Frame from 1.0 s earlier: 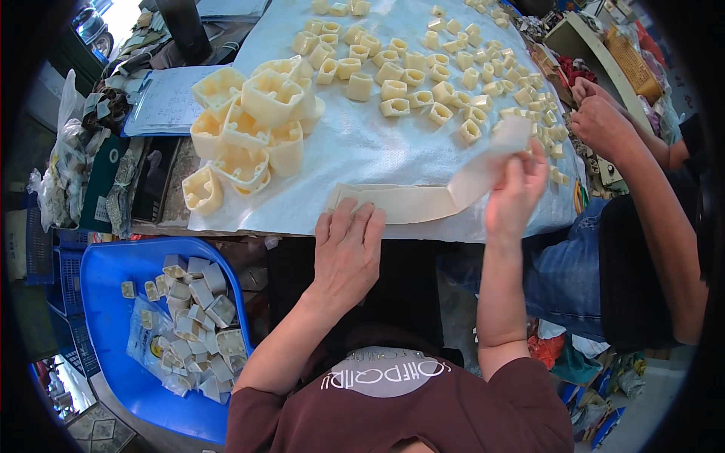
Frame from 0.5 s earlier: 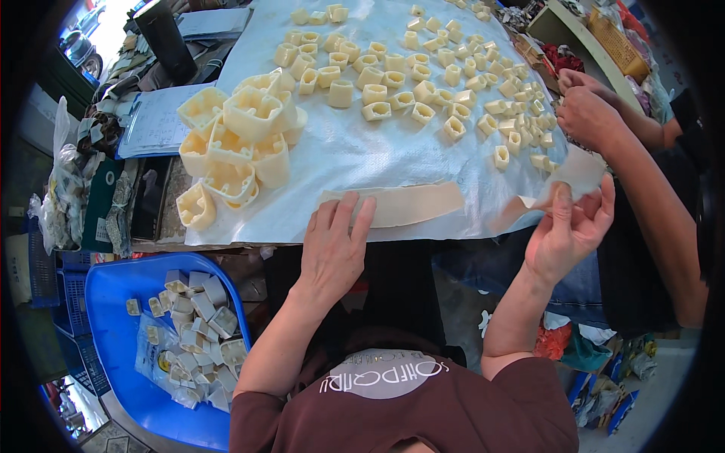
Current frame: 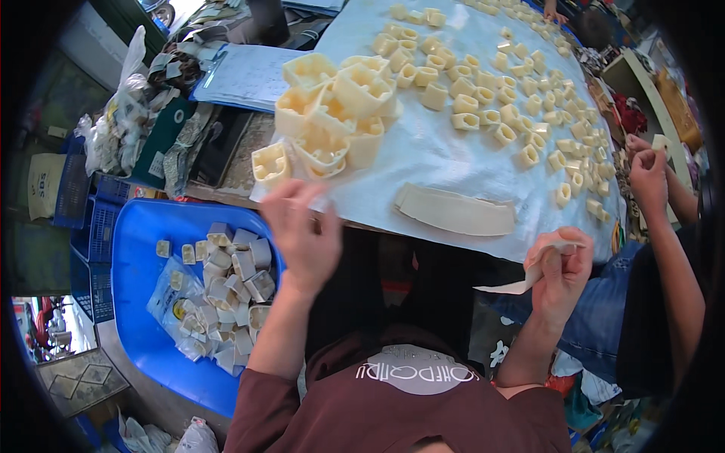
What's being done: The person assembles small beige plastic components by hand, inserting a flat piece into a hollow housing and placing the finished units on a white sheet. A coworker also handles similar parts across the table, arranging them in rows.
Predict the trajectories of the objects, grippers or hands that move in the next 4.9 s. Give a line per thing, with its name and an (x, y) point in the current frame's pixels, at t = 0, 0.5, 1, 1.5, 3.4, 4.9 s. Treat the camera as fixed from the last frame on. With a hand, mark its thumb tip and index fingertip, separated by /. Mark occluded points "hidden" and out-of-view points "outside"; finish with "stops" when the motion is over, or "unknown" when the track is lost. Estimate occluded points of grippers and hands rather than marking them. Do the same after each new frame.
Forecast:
flat beige tape strip: (534, 272) (469, 272) (431, 284) (424, 292) (424, 263) (464, 255)
large hollow beige plastic housing: (271, 164) (255, 169) (366, 264) (392, 277) (398, 271) (413, 268)
left hand: (325, 206)/(321, 188) (263, 184)/(231, 165) (334, 261)/(369, 233) (395, 298)/(397, 267) (406, 309)/(397, 286) (413, 301)/(395, 268)
right hand: (549, 252)/(557, 233) (481, 263)/(476, 249) (432, 288)/(436, 270) (422, 296)/(432, 287) (404, 330)/(393, 260) (448, 267)/(437, 246)

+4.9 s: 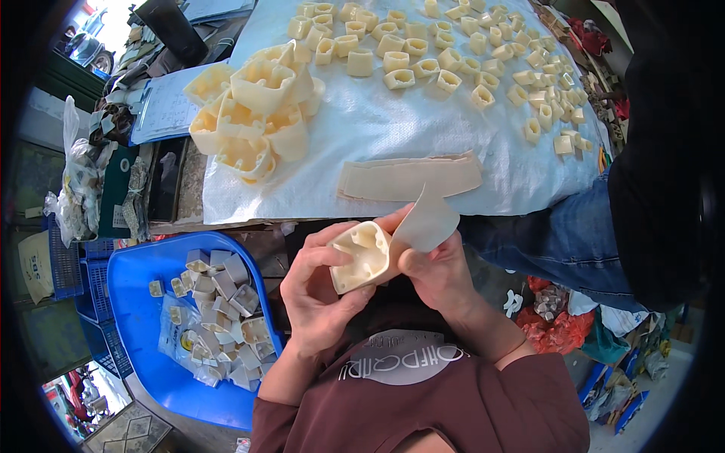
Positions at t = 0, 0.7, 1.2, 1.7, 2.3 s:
flat beige tape strip: (419, 229) (423, 224) (404, 238) (416, 233) (400, 243)
large hollow beige plastic housing: (361, 257) (365, 250) (371, 272) (370, 256) (383, 263)
left hand: (373, 290)/(345, 259) (395, 284)/(337, 213) (392, 313)/(364, 253) (405, 288)/(362, 238) (405, 281)/(376, 222)
right hand: (403, 247)/(388, 224) (400, 243)/(392, 223) (405, 245)/(407, 238) (404, 244)/(418, 234) (414, 275)/(420, 258)

